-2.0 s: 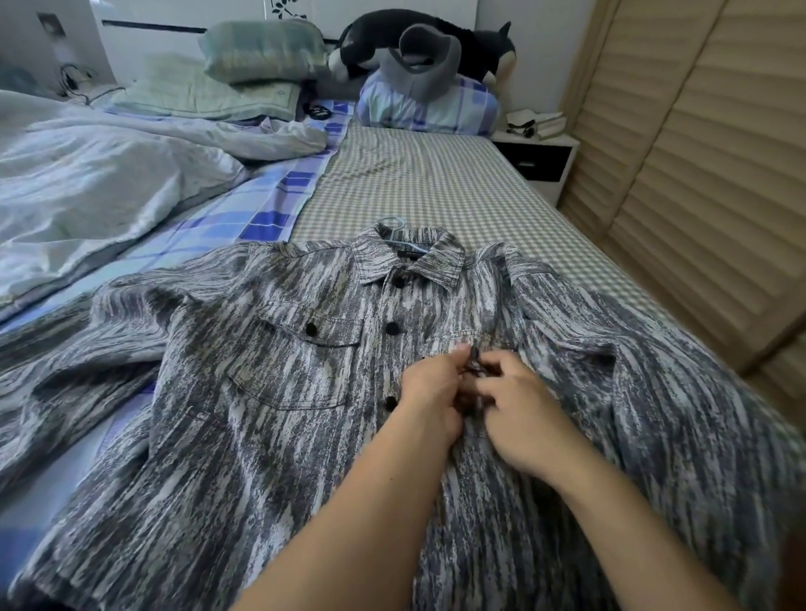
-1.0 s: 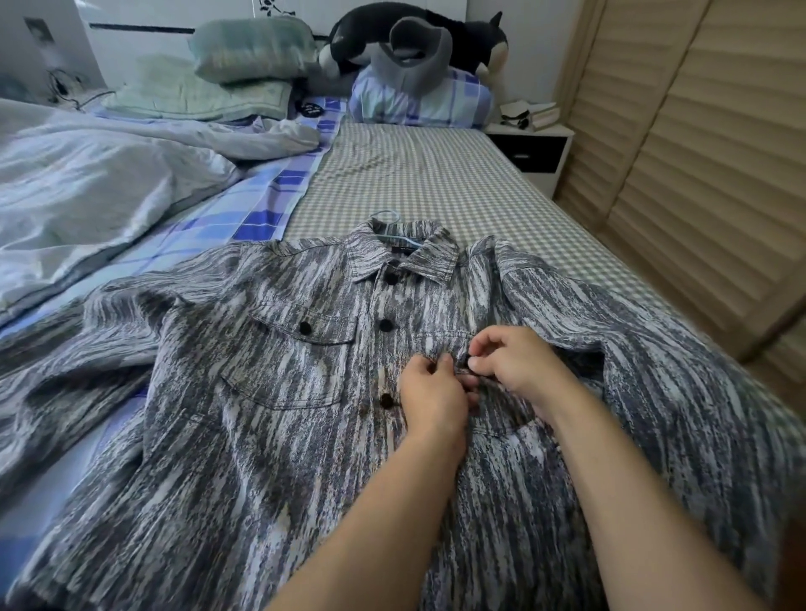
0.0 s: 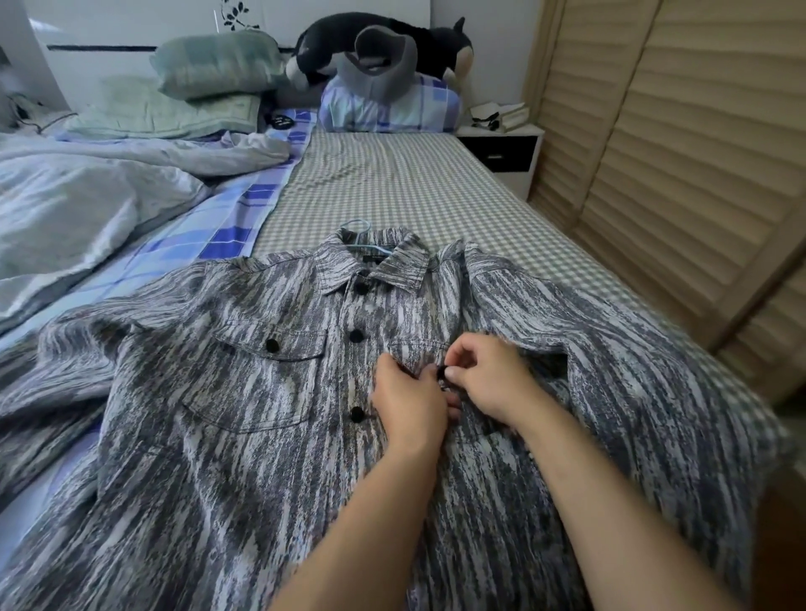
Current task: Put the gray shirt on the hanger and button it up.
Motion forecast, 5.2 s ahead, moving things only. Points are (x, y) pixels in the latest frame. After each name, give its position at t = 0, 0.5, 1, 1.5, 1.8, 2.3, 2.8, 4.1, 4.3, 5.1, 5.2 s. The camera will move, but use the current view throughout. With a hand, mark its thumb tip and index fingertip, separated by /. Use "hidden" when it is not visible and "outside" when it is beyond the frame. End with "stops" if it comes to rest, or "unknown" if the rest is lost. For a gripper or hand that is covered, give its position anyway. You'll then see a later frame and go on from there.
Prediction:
gray streaked button-up shirt: (359, 447) (352, 442) (361, 447) (378, 458) (384, 429) (353, 424) (353, 433) (346, 426) stops
left hand: (424, 365)/(411, 365) (431, 375)/(416, 363) (270, 393)/(272, 350) (270, 383)/(277, 362) (311, 393)/(317, 345) (320, 441)/(324, 384) (314, 511)/(323, 473) (333, 488)/(336, 506) (337, 481)/(343, 489) (342, 451)/(342, 493) (335, 449)/(334, 487)
right hand: (447, 370)/(446, 367) (463, 346)/(458, 333) (495, 350)/(508, 321) (380, 286)/(375, 276) (399, 283)/(389, 266) (349, 501)/(383, 411) (388, 555)/(369, 500) (359, 499)/(366, 464) (356, 495)/(372, 461) (320, 543)/(318, 477) (329, 533)/(319, 472)

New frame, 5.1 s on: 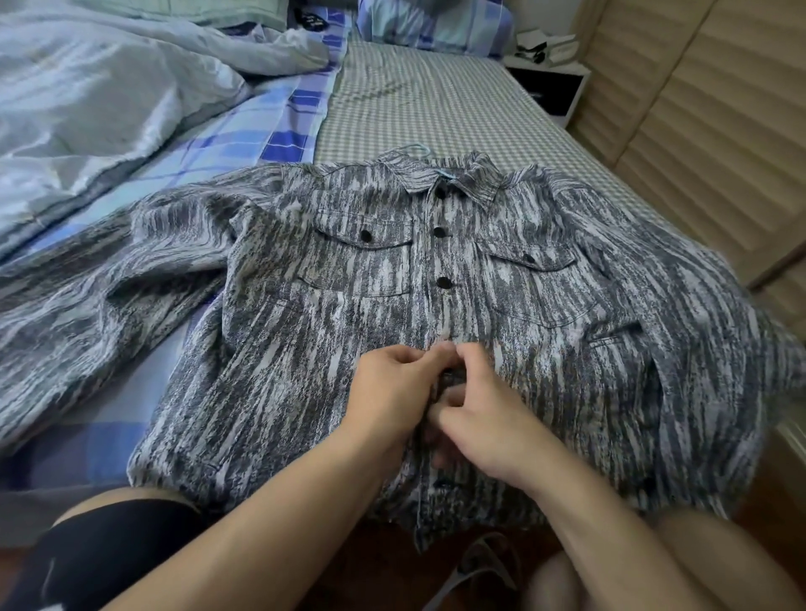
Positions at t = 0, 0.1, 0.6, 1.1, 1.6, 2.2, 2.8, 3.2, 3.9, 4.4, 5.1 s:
gray streaked button-up shirt: (445, 320) (445, 317) (444, 317) (444, 316) (444, 318) (443, 316) (448, 310) (439, 314) (444, 321) (432, 316) (466, 227)
light blue wire hanger: (442, 174) (442, 174) (442, 174) (442, 174) (442, 174) (442, 174) (442, 174) (442, 174) (442, 174) (436, 176) (452, 20)
left hand: (452, 339)/(445, 376) (442, 339)/(438, 370) (433, 365)/(427, 358) (446, 366)/(429, 354) (439, 384)/(438, 375) (437, 370)/(430, 343) (429, 379)/(434, 360) (388, 356)/(399, 349) (378, 215)/(380, 223) (370, 174)/(362, 173) (368, 40)/(360, 20)
right hand: (435, 409)/(432, 358) (443, 402)/(431, 354) (443, 386)/(447, 396) (458, 363)/(460, 372) (454, 360)/(450, 358) (436, 362)/(456, 382) (457, 364)/(451, 366) (469, 381)/(467, 381) (514, 219)/(506, 226) (513, 194)/(503, 182) (544, 78)/(544, 61)

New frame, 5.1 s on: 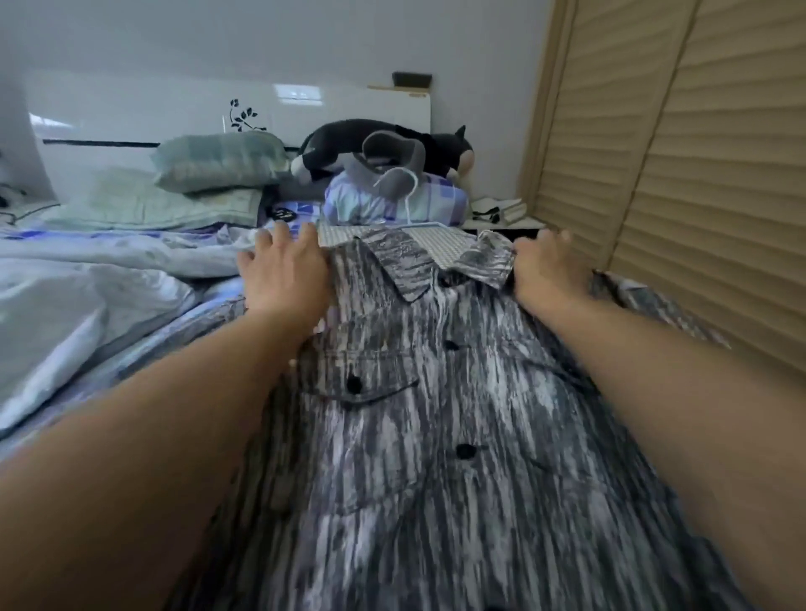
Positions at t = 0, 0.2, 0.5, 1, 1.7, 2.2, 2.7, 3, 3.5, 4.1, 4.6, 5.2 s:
gray streaked button-up shirt: (476, 510) (469, 519) (471, 535) outside outside outside outside outside outside outside outside outside
light blue wire hanger: (411, 226) (425, 338) (437, 342) stops
left hand: (311, 263)/(301, 242) (416, 376)/(404, 349) (394, 476)/(383, 446) unknown
right hand: (529, 274)/(523, 256) (498, 360)/(508, 321) (500, 468)/(501, 437) unknown

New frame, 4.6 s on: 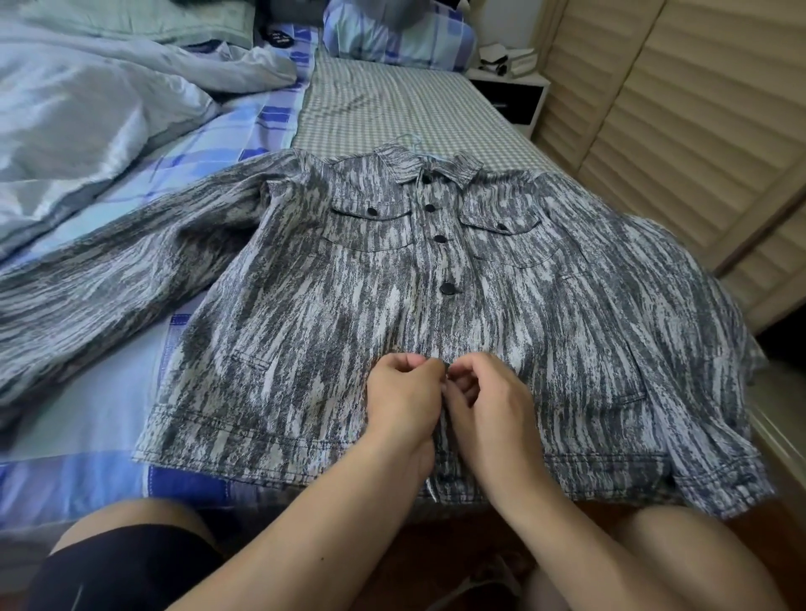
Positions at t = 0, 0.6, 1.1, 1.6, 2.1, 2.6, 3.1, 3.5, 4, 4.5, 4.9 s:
gray streaked button-up shirt: (445, 267) (446, 265) (445, 265) (436, 265) (436, 266) (438, 266) (438, 267) (435, 269) (437, 270) (443, 277) (458, 282)
left hand: (441, 373)/(432, 360) (437, 358)/(431, 345) (442, 360)/(424, 358) (438, 379)/(418, 365) (434, 374)/(418, 367) (431, 384)/(421, 349) (428, 443)/(428, 394) (425, 441)/(423, 398) (395, 520)/(410, 483) (423, 511)/(436, 527) (429, 462)/(427, 469)
right hand: (448, 380)/(451, 380) (458, 365)/(455, 359) (454, 371)/(446, 350) (449, 362)/(442, 361) (473, 342)/(446, 345) (460, 357)/(453, 360) (462, 365)/(443, 366) (443, 374)/(444, 372) (460, 357)/(451, 346) (481, 460)/(481, 455) (489, 458)/(494, 455)

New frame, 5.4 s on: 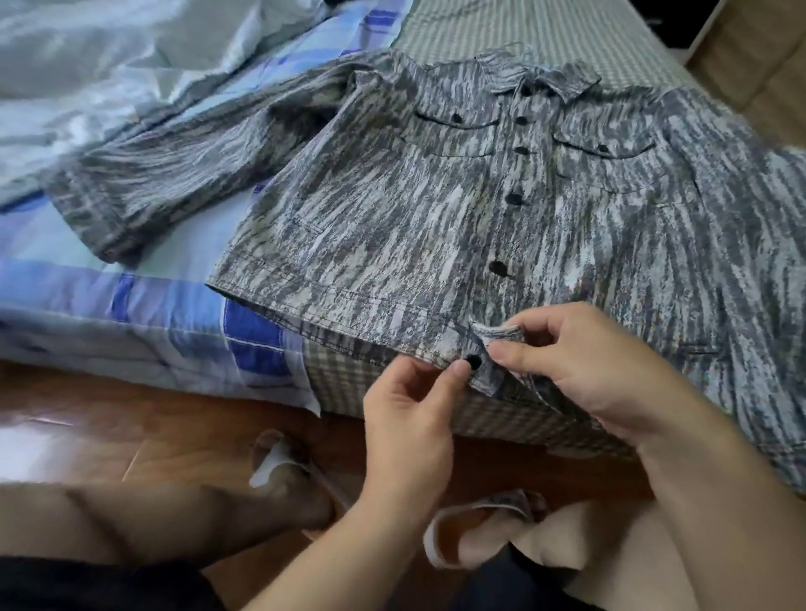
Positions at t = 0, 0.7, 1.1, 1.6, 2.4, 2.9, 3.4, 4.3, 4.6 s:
left hand: (460, 361)/(450, 383) (457, 365)/(462, 397) (482, 383)/(492, 380) (464, 374)/(447, 383) (452, 367)/(432, 365) (461, 372)/(460, 373) (473, 369)/(464, 365) (460, 367)/(457, 379) (461, 361)/(444, 394)
right hand: (478, 345)/(485, 349) (498, 399)/(472, 373) (487, 415)/(410, 379) (492, 363)/(495, 360) (474, 366)/(471, 367) (470, 361)/(487, 364) (471, 354)/(484, 372) (464, 338)/(488, 368) (465, 327)/(490, 369)

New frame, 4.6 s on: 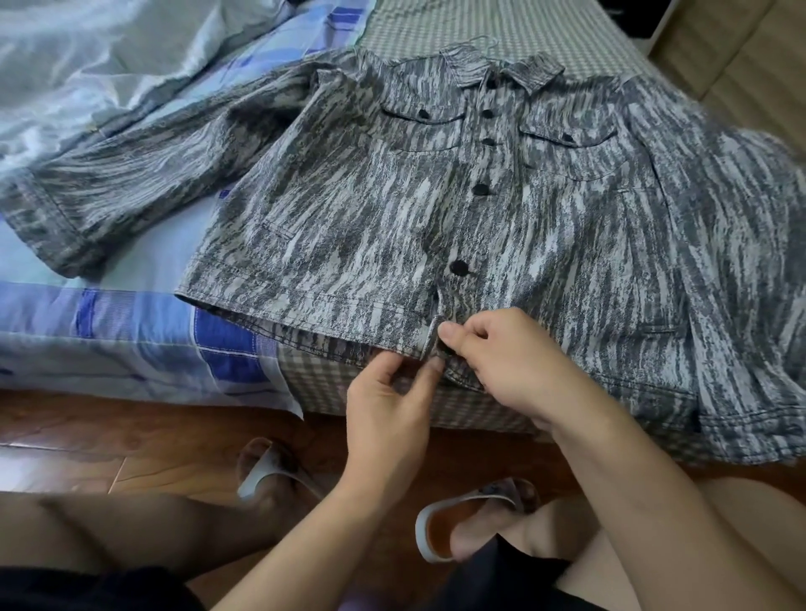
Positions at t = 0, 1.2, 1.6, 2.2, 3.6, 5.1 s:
gray streaked button-up shirt: (484, 171) (490, 169) (518, 177) (527, 165) (477, 169) (473, 163)
left hand: (438, 354)/(423, 387) (414, 359)/(427, 370) (551, 391)/(552, 384) (733, 343)/(689, 378) (377, 225)/(367, 238) (389, 233)/(388, 245)
right hand: (441, 320)/(468, 360) (441, 343)/(449, 372) (777, 355)/(780, 343) outside (438, 254)/(403, 209) (418, 238)/(421, 237)

